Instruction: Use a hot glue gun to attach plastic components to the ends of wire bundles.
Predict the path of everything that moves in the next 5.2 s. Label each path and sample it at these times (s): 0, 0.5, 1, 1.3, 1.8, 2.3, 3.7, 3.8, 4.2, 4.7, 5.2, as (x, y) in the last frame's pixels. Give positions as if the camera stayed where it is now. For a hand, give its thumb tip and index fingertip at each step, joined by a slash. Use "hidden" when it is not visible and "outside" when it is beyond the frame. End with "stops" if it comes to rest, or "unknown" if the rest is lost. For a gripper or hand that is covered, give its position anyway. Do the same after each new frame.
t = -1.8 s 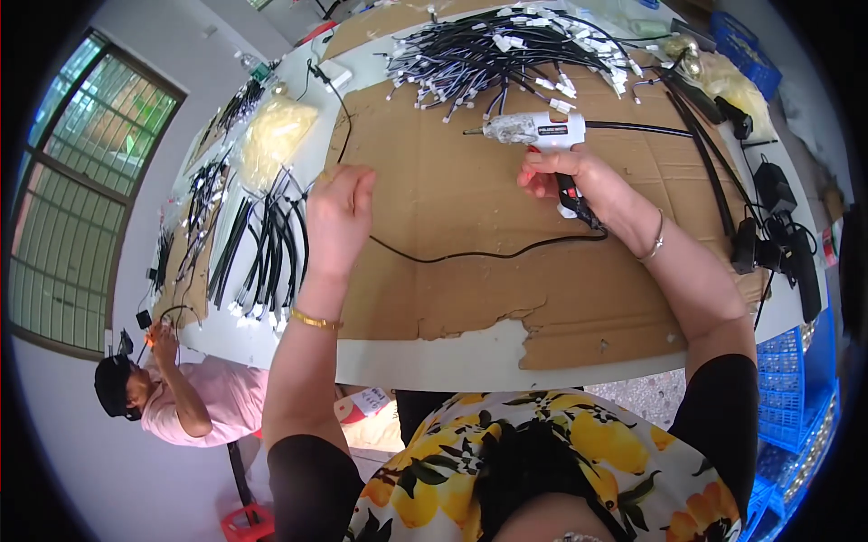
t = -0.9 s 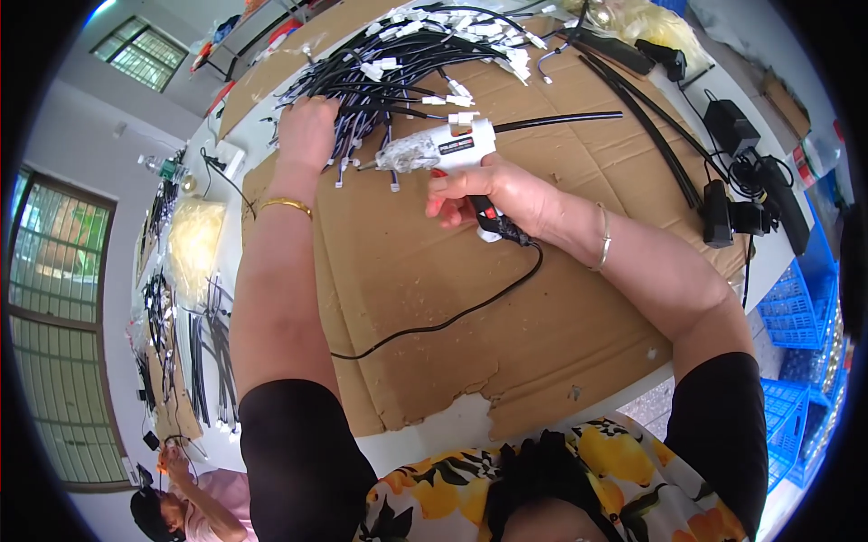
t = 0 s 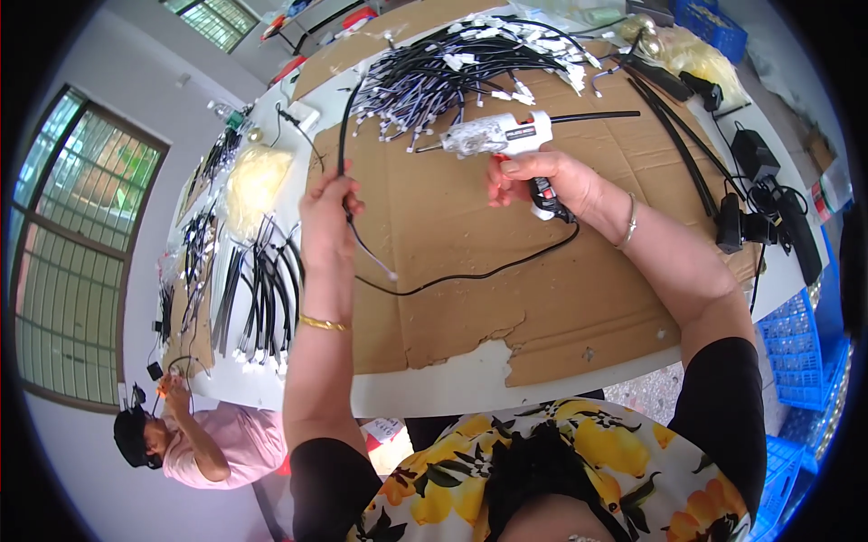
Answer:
white hot glue gun: (505, 134) (500, 142) (497, 135) (504, 141) (511, 146) (518, 113) (506, 119) (507, 123) (502, 122) (499, 132) (508, 116)
black sleeved wire bundle with white connector: (342, 142) (414, 174) (433, 164) (354, 141) (385, 189) (418, 118) (472, 135) (473, 138) (461, 136) (467, 105) (476, 138)
left hand: (347, 172)/(353, 162) (404, 211)/(422, 199) (430, 192)/(439, 170) (338, 175)/(342, 155) (337, 176)/(348, 158) (361, 164)/(326, 140) (484, 208)/(502, 203) (486, 213)/(501, 206) (495, 229)/(504, 205) (478, 239)/(488, 214) (489, 245)/(493, 219)
right hand: (510, 167)/(506, 180) (513, 178)/(506, 190) (508, 176)/(500, 184) (517, 186)/(500, 187) (528, 199)/(513, 199) (532, 140)/(518, 158) (519, 154)/(506, 160) (519, 156)/(508, 162) (523, 151)/(512, 162) (507, 167)/(490, 183) (516, 158)/(494, 174)

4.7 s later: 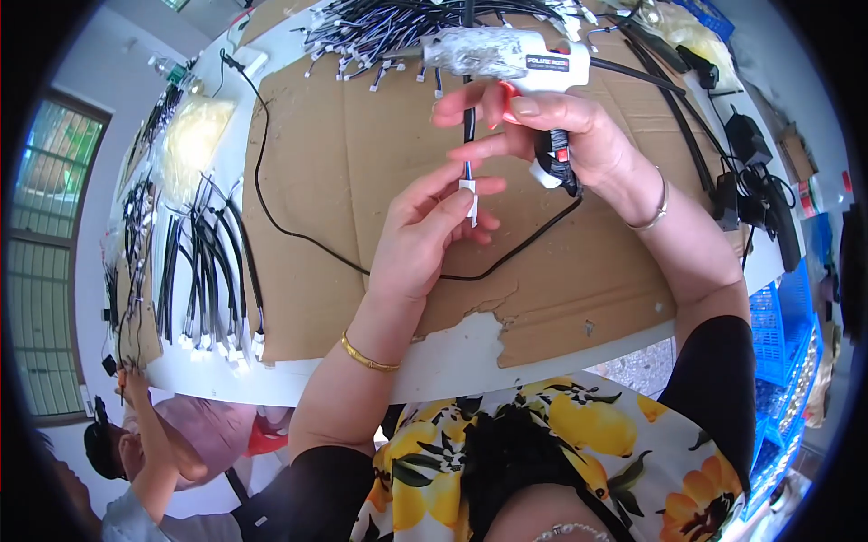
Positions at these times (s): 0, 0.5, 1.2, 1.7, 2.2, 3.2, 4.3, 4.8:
white hot glue gun: (518, 60) (536, 40) (563, 22) (564, 19) (559, 14) (526, 54) (504, 87) (484, 122)
black sleeved wire bundle with white connector: (469, 27) (476, 66) (500, 28) (501, 29) (496, 38) (400, 49) (431, 55) (348, 62)
left hand: (465, 190)/(474, 161) (476, 197)/(480, 167) (486, 185)/(492, 172) (496, 193)/(495, 183) (505, 200)/(508, 180) (392, 163)/(393, 138) (422, 168)/(414, 144) (393, 159)/(376, 143)
right hand: (528, 101)/(495, 121) (546, 92)/(506, 110) (580, 63)/(549, 73) (582, 58)/(552, 66) (583, 46)/(551, 56) (531, 96)/(507, 106) (513, 141)/(485, 142) (495, 185)/(485, 162)

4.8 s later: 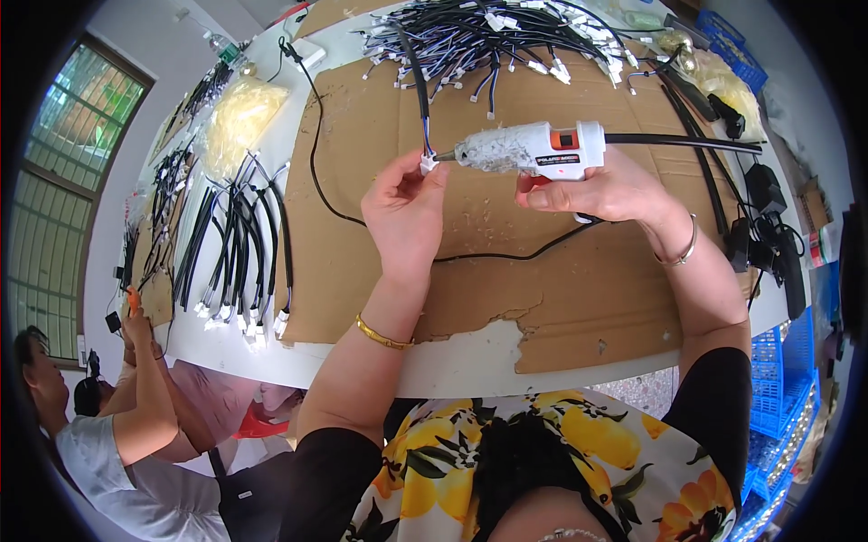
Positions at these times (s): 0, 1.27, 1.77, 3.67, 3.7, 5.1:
black sleeved wire bundle with white connector: (416, 75) (439, 74) (437, 75) (458, 84) stops
left hand: (444, 170)/(431, 153) (442, 169)/(430, 153) (441, 164)/(423, 156) (439, 165)/(414, 153) (439, 165)/(414, 153) (450, 164)/(417, 142)
right hand: (535, 206)/(529, 184) (522, 203)/(523, 176) (519, 197)/(533, 189) (523, 203)/(532, 187) (524, 203)/(533, 186) (525, 188)/(530, 175)

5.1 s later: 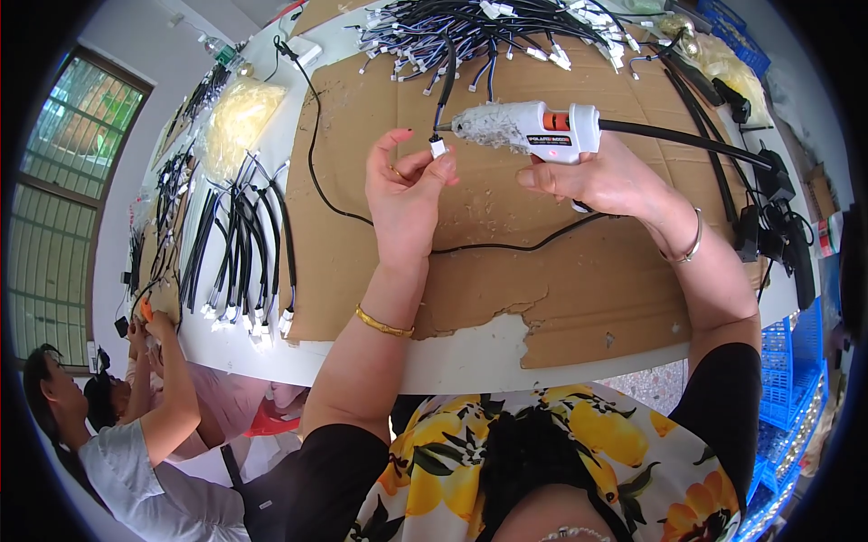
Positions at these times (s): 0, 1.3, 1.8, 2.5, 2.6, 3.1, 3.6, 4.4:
left hand: (448, 156)/(413, 135) (432, 166)/(413, 150) stops
right hand: (525, 178)/(530, 164) (525, 180)/(515, 157) (525, 169)/(536, 162) (530, 183)/(519, 158) (530, 183)/(526, 165) (532, 186)/(549, 179) (533, 185)/(551, 173) (535, 182)/(555, 171)

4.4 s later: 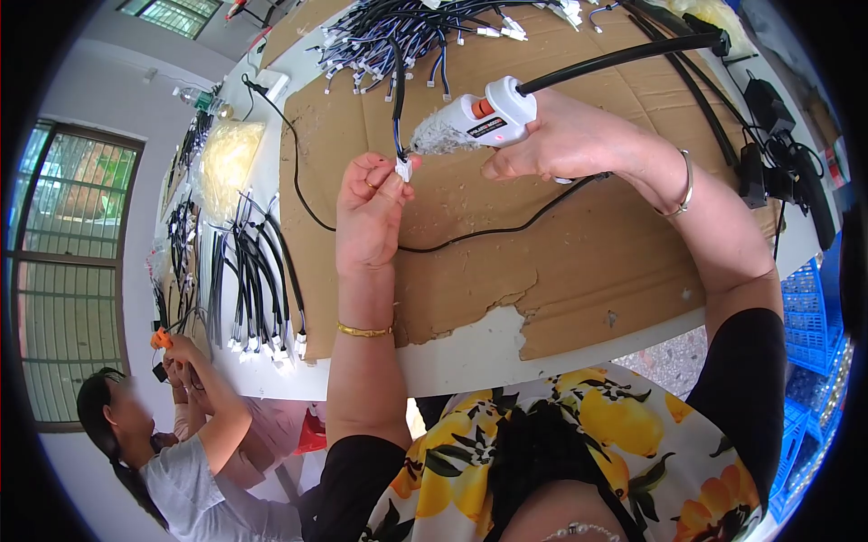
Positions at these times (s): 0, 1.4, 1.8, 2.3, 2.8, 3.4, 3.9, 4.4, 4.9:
left hand: (397, 176)/(386, 156) (395, 175)/(384, 157) (395, 175)/(384, 157) (393, 172)/(381, 157) (391, 172)/(377, 158) (390, 170)/(376, 159) (390, 169)/(377, 160) (391, 168)/(366, 159) (392, 166)/(363, 159)

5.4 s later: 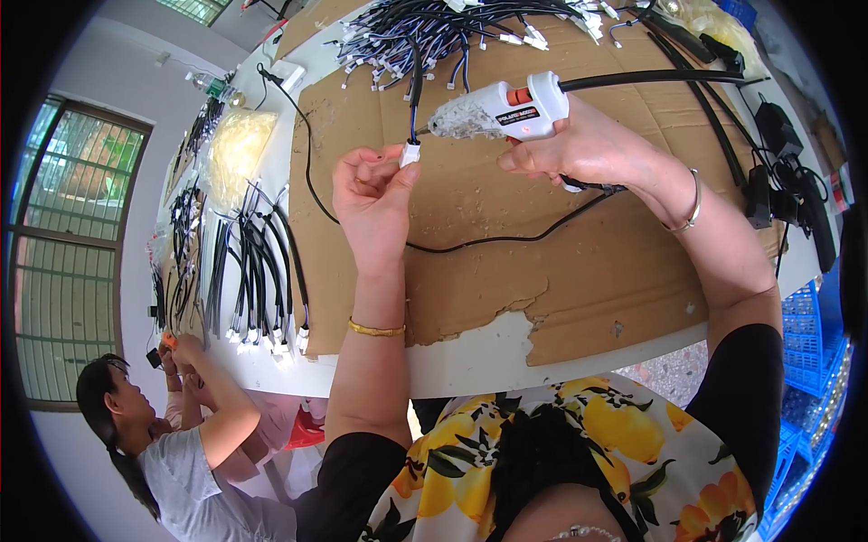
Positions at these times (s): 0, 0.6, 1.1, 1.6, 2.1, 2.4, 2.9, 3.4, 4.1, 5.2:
white hot glue gun: (503, 110) (501, 118) stops
right hand: (506, 165)/(521, 155) (506, 170)/(517, 162) (503, 173)/(520, 164) (502, 181)/(514, 169) (509, 178)/(489, 147) (503, 172)/(519, 159) (504, 175)/(518, 161) (500, 176)/(516, 159) (503, 176)/(513, 159) (504, 178)/(494, 152)

